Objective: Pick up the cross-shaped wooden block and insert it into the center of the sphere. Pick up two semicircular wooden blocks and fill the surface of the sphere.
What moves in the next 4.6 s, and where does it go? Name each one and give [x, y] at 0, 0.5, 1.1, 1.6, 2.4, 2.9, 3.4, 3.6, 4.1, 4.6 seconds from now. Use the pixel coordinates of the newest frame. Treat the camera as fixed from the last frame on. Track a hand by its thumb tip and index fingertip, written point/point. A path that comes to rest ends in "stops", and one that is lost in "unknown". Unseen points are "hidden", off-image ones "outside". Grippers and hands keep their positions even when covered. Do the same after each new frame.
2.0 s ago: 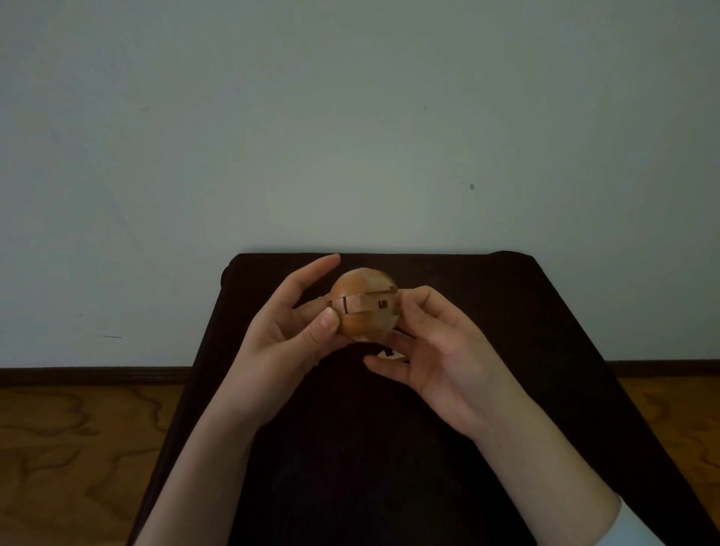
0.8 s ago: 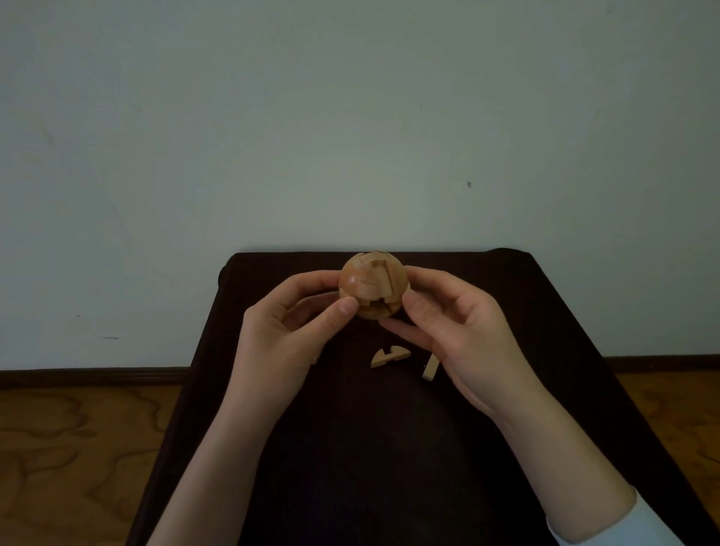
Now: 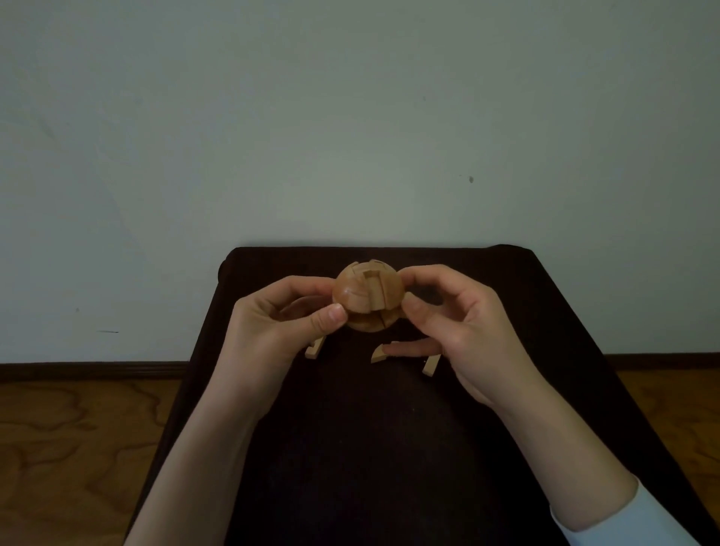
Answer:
wooden puzzle sphere: [368, 296] [381, 288] [365, 282] [367, 272] [344, 261] [336, 263] stops
notched semicircular wooden block: [384, 352] [384, 352] [384, 352] [384, 352] [384, 352] [379, 354] [380, 363] [379, 363] [391, 330] [396, 335]
left hand: [343, 312]/[346, 289] [366, 308]/[364, 275] [347, 291]/[346, 282] [337, 285]/[347, 267] [314, 274]/[324, 257] [303, 269]/[319, 258] stops
right hand: [402, 303]/[385, 283] [410, 297]/[385, 279] [402, 287]/[376, 275] [398, 288]/[378, 261] [396, 347]/[393, 318] [392, 340]/[383, 332] [392, 359]/[388, 352] [393, 360]/[388, 356] [413, 334]/[400, 326] [414, 333]/[403, 315]

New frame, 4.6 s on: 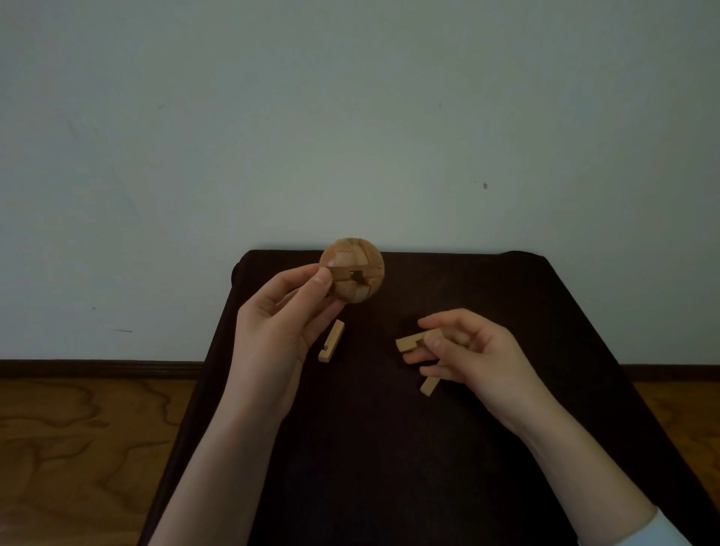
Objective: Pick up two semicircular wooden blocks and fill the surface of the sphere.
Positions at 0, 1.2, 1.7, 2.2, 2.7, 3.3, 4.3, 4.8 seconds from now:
wooden puzzle sphere: [352, 270] [361, 271] [364, 270] [367, 271] [374, 270] [379, 271] [389, 293] [384, 289]
notched semicircular wooden block: [419, 340] [398, 277] [383, 273] [368, 279] [363, 280] [366, 277] [378, 290] [377, 290]
left hand: [322, 275]/[334, 266] [337, 281]/[341, 267] [340, 284]/[346, 269] [345, 283]/[352, 270] [346, 284]/[356, 268] [358, 289]/[363, 265] [365, 305]/[373, 272] [361, 300]/[367, 271]
right hand: [429, 338]/[417, 320] [403, 289]/[398, 262] [393, 283]/[397, 265] [394, 277]/[395, 270] [397, 277]/[404, 228] [406, 284]/[394, 239] [409, 302]/[401, 275] [407, 303]/[396, 264]

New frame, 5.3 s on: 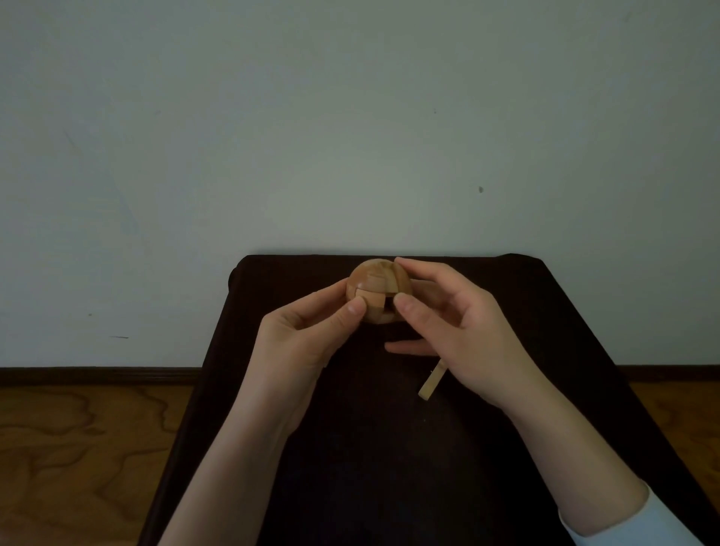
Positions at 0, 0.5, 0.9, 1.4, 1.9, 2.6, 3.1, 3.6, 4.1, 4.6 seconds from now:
wooden puzzle sphere: [379, 292] [385, 290] [391, 281] [393, 287] [389, 287] [391, 298] [389, 301] [389, 303] [391, 309] [402, 326]
notched semicircular wooden block: [371, 301] [378, 302] [392, 298] [390, 303] [383, 303] [387, 302] [379, 302] [377, 312] [375, 306] [391, 312]
left hand: [360, 307]/[366, 280] [369, 307]/[370, 284] [390, 314]/[370, 266] [395, 316]/[371, 269] [386, 315]/[365, 272] [392, 316]/[367, 276] [386, 311]/[368, 288] [389, 323]/[374, 299] [383, 320]/[371, 304] [388, 327]/[389, 299]
right hand: [400, 303]/[389, 260] [405, 306]/[396, 261] [413, 305]/[406, 255] [416, 312]/[408, 263] [410, 311]/[405, 264] [414, 322]/[407, 277] [412, 321]/[405, 275] [403, 326]/[404, 280] [410, 332]/[407, 280] [424, 334]/[414, 314]

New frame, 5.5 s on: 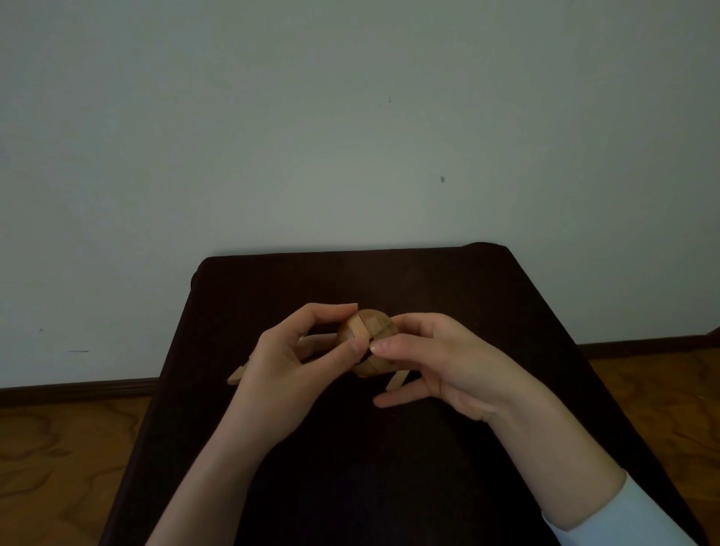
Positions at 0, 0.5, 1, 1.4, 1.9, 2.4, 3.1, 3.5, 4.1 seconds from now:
wooden puzzle sphere: [368, 341] [364, 335] [359, 327] [356, 340] [355, 357] [344, 330] [365, 319] [373, 321] [382, 325]
notched semicircular wooden block: [358, 326] [352, 322] [347, 313] [347, 321] [349, 332] [330, 315] [352, 308] [358, 310] [365, 318]
left hand: [361, 350]/[364, 311] [354, 347]/[357, 306] [350, 337]/[349, 299] [349, 335]/[352, 305] [350, 341]/[361, 316] [336, 322]/[337, 303] [344, 327]/[346, 303] [352, 341]/[352, 309] [367, 358]/[361, 299]
right hand: [367, 351]/[356, 340] [365, 341]/[369, 293] [364, 322]/[357, 291] [387, 307]/[347, 320] [381, 336]/[353, 320] [344, 388]/[368, 284] [354, 352]/[375, 277] [369, 359]/[377, 281] [385, 358]/[392, 290]

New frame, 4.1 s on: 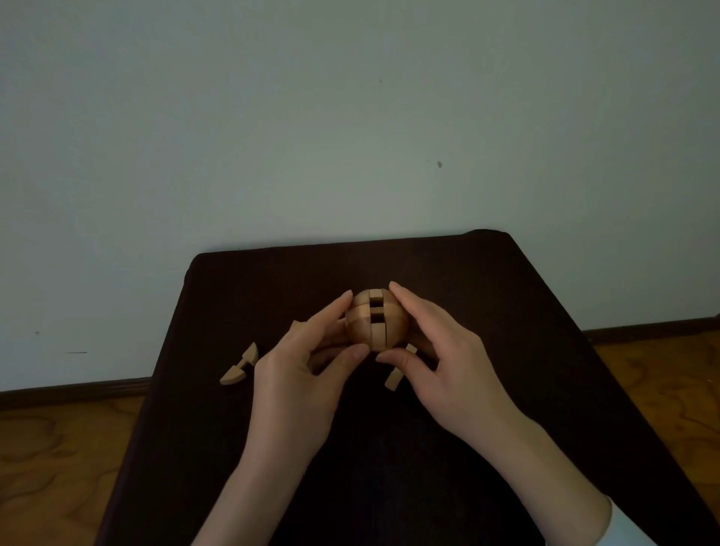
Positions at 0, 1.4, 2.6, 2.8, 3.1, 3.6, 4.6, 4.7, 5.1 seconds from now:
wooden puzzle sphere: [377, 320] [380, 320] [376, 319] [376, 320] [374, 322] [391, 340] [383, 339] [383, 337] [359, 324]
notched semicircular wooden block: [359, 313] [363, 316] [362, 317] [362, 317] [360, 318] [382, 326] [370, 337] [370, 335] [338, 317]
left hand: [362, 354]/[353, 293] [374, 361]/[359, 296] [366, 356]/[353, 291] [367, 358]/[355, 293] [357, 356]/[355, 293] [370, 359]/[375, 307] [404, 376]/[377, 303] [404, 375]/[374, 302] [385, 364]/[345, 288]
right hand: [382, 354]/[387, 282] [390, 352]/[393, 287] [381, 353]/[393, 286] [380, 355]/[387, 287] [385, 332]/[390, 298] [394, 311]/[398, 305] [384, 317]/[387, 305] [384, 316]/[386, 305] [370, 365]/[368, 292]

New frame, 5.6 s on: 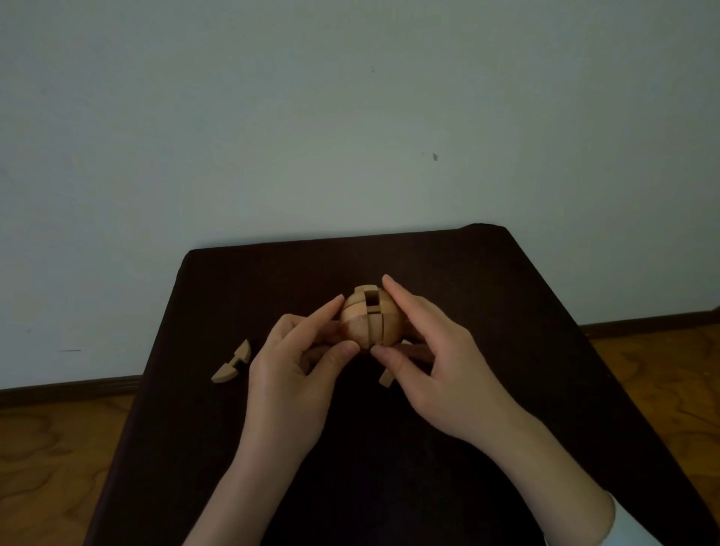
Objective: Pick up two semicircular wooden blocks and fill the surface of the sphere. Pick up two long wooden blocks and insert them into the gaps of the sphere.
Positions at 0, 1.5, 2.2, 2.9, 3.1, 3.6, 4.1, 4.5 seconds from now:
wooden puzzle sphere: [372, 319] [355, 326] [306, 307] [287, 301] [289, 303] [307, 311] [320, 320] [323, 320]
notched semicircular wooden block: [354, 311] [340, 321] [285, 299] [267, 294] [270, 294] [291, 304] [308, 311] [312, 313]
long wooden block: [390, 373] [390, 373] [390, 373] [390, 373] [390, 368] [392, 330] [408, 334] [402, 327]
left hand: [350, 347]/[344, 294] [385, 362]/[338, 294] [333, 336]/[281, 274] [314, 328]/[263, 270] [316, 328]/[263, 272] [338, 345]/[289, 281] [353, 353]/[304, 290] [355, 355]/[306, 291]
right hand: [373, 348]/[377, 270] [387, 322]/[374, 294] [414, 344]/[393, 319] [394, 386]/[368, 339] [380, 391]/[362, 372] [389, 338]/[384, 327] [408, 313]/[409, 309] [409, 310]/[403, 301]

